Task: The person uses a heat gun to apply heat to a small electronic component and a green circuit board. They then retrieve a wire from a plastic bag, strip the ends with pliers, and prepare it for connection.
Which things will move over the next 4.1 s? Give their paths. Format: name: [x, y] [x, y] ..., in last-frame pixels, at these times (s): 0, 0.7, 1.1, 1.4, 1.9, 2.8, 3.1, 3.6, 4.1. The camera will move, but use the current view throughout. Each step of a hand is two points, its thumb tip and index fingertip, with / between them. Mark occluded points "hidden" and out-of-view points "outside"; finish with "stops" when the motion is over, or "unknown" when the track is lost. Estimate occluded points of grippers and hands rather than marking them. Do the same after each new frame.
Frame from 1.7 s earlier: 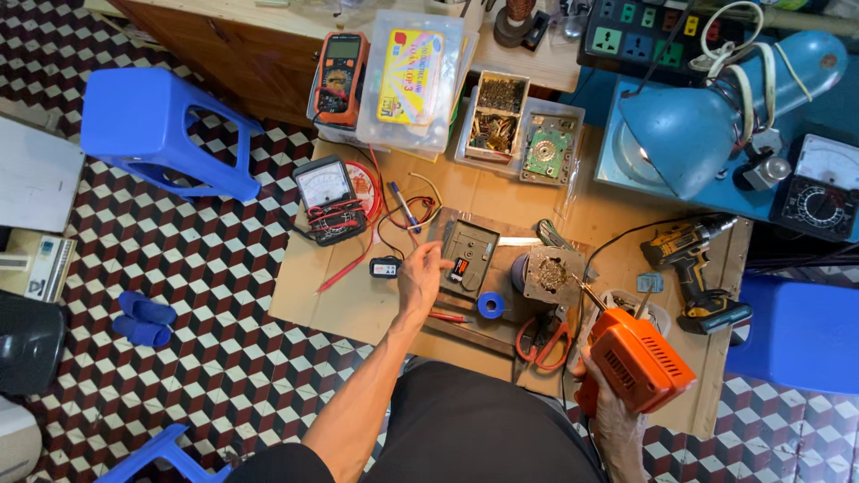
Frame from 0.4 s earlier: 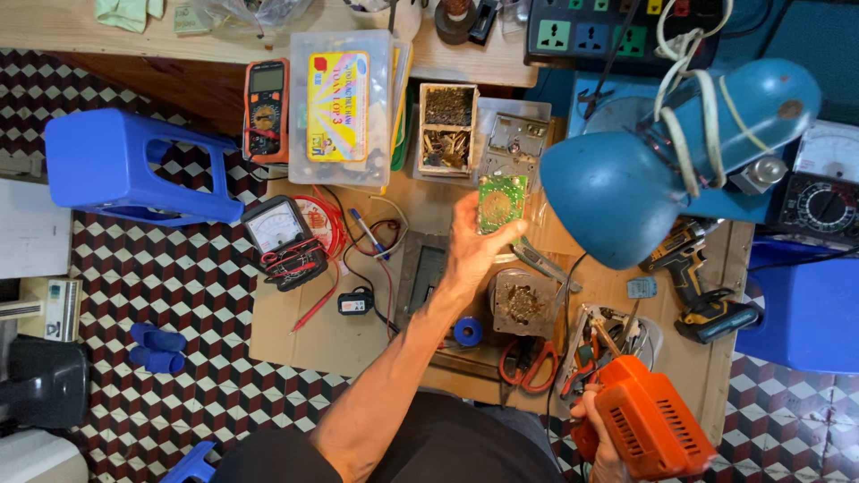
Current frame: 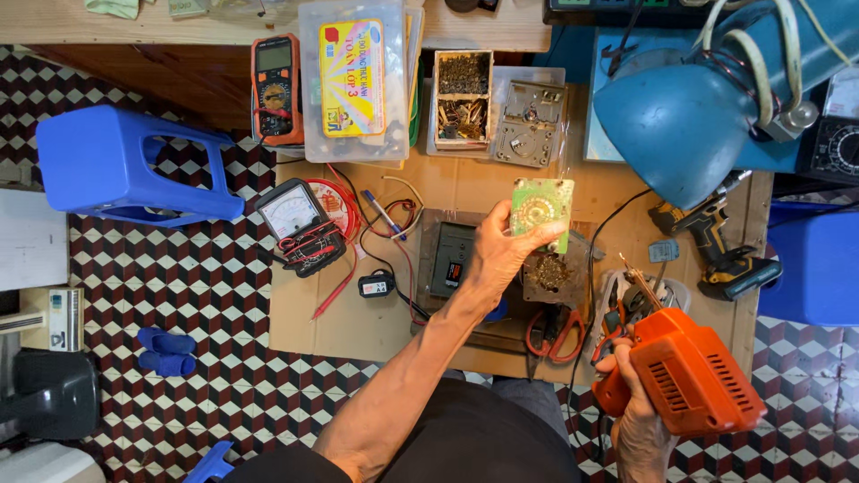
green circuit board: [541, 213] [565, 218] [560, 210] stops
orange soldering gun: [685, 373] [658, 334] [654, 320] [653, 318] [662, 316] [667, 331] [673, 334] [674, 333] [657, 324]
left hand: [557, 225]/[542, 208] [550, 229]/[559, 218] [545, 220]/[554, 215] [547, 216]/[555, 206] [544, 213]/[558, 213] [554, 213]/[556, 204] [537, 205]/[549, 201] [540, 206]/[551, 200] [546, 212]/[553, 201]
right hand: [623, 350]/[634, 333] [595, 328]/[608, 313] [589, 315]/[596, 305] [587, 316]/[595, 303] [594, 313]/[600, 297] [599, 321]/[612, 301] [607, 325]/[611, 309] [607, 322]/[611, 307] [592, 316]/[603, 297]

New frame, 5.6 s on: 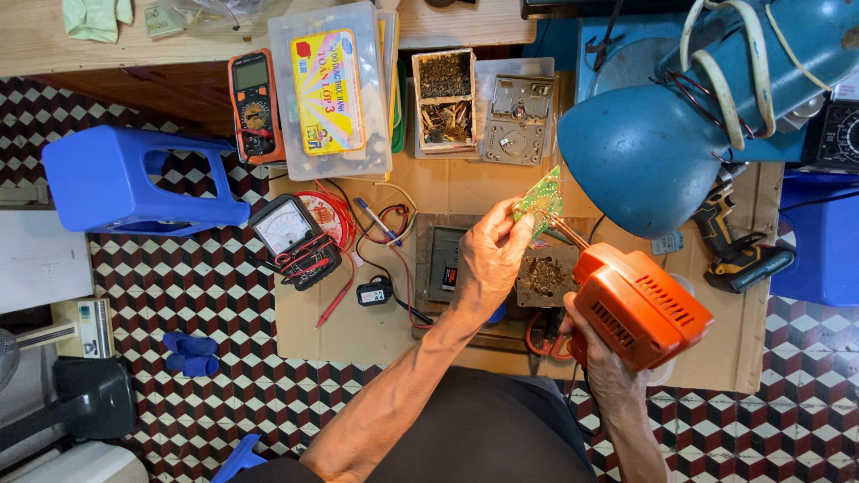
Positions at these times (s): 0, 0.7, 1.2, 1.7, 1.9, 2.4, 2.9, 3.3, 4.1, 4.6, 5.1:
green circuit board: [540, 203] [542, 203] [541, 205] [540, 206] [540, 211] [542, 216] [538, 227] stops
orange soldering gun: [636, 306] [638, 308] [636, 306] [636, 306] [637, 308] [653, 312] [646, 310] [644, 310] [642, 310] [646, 310] [649, 314]
left hand: [531, 217]/[533, 197] [533, 220]/[536, 200] [533, 221]/[534, 200] [530, 221]/[533, 195] [529, 218]/[528, 190] [520, 206]/[519, 181] [523, 207]/[524, 188] stops
right hand: [570, 305]/[593, 278] [579, 315]/[615, 281] [570, 307]/[593, 287] [570, 309]/[595, 282] [571, 308]/[604, 280] [581, 313]/[582, 307] [581, 313]/[589, 295] [580, 315]/[588, 297] [578, 316]/[584, 304] stops

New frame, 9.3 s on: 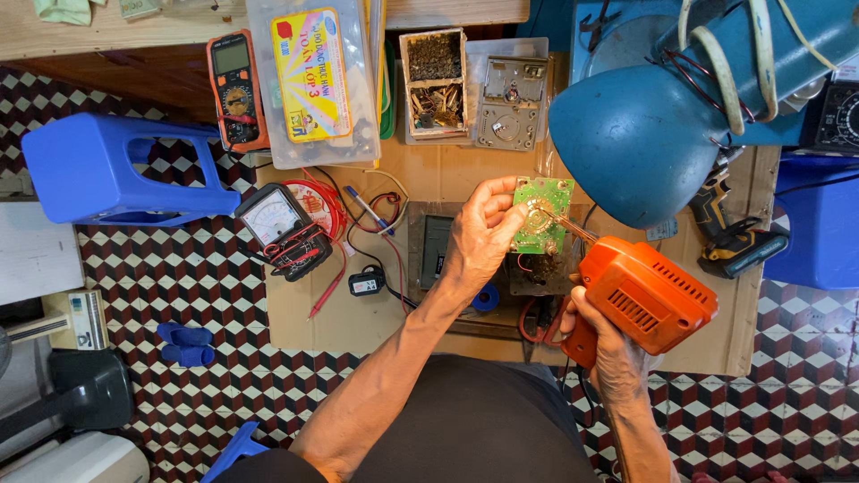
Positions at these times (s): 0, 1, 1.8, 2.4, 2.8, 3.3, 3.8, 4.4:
green circuit board: [541, 215] [540, 215] [540, 214] [534, 216] [539, 215] [473, 223] [528, 239] [545, 224]
orange soldering gun: [643, 297] [642, 297] [642, 297] [663, 306] [682, 312] [695, 335] [649, 313] [700, 307]
left hand: [523, 208]/[518, 183] [523, 209]/[519, 183] [523, 209]/[519, 183] [523, 210]/[524, 185] [529, 210]/[532, 189] [462, 222]/[465, 199] [512, 236]/[515, 211] [541, 232]/[545, 218]
right hand: [577, 297]/[582, 278] [579, 298]/[584, 279] [578, 297]/[584, 277] [598, 304]/[603, 283] [615, 306]/[616, 286] [679, 341]/[734, 342] [645, 340]/[680, 331] [624, 222]/[602, 216]

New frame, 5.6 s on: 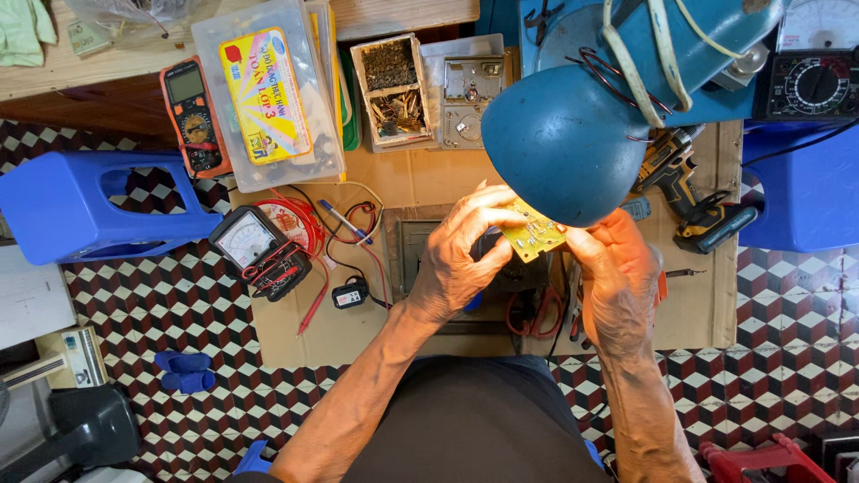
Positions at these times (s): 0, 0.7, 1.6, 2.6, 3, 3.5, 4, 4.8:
green circuit board: [533, 231] [533, 230] [531, 230] [522, 240] [522, 244] [517, 240] [485, 239] [471, 246]
left hand: [511, 238]/[517, 215] [508, 239]/[515, 220] [514, 236]/[523, 217] [504, 237]/[516, 226] [503, 233]/[518, 228] [505, 233]/[521, 225] [470, 223]/[493, 224] [462, 231]/[495, 236]
right hand: [578, 232]/[574, 203] [567, 246]/[576, 210] [572, 240]/[573, 213] [562, 218]/[561, 228] [560, 217]/[558, 228] [567, 218]/[557, 234] [523, 225]/[517, 210] [511, 228]/[493, 230]

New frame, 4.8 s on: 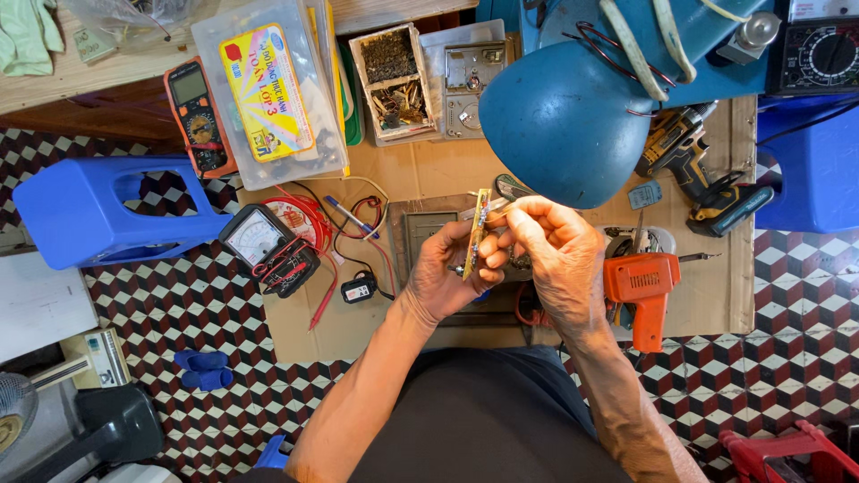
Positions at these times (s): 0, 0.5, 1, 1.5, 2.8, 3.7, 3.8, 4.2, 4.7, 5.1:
green circuit board: [476, 233] [470, 223] [528, 225] [538, 227] [534, 229] [488, 238] [486, 238] [473, 236] [480, 232] [529, 225]
left hand: [467, 218]/[501, 223] [456, 216]/[495, 224] [506, 217]/[525, 203] [520, 225]/[529, 208] [516, 224]/[526, 206] [475, 217]/[504, 218] [472, 217]/[497, 220] [466, 216]/[493, 226] [464, 227]/[475, 227] [517, 224]/[512, 217]
right hand: [516, 212]/[498, 215] [514, 215]/[502, 216] [562, 211]/[544, 195] [562, 205]/[543, 196] [566, 212]/[550, 199] [530, 220]/[508, 219] [527, 219]/[506, 218] [515, 218]/[498, 219] [640, 216]/[630, 212] [596, 239]/[588, 233]

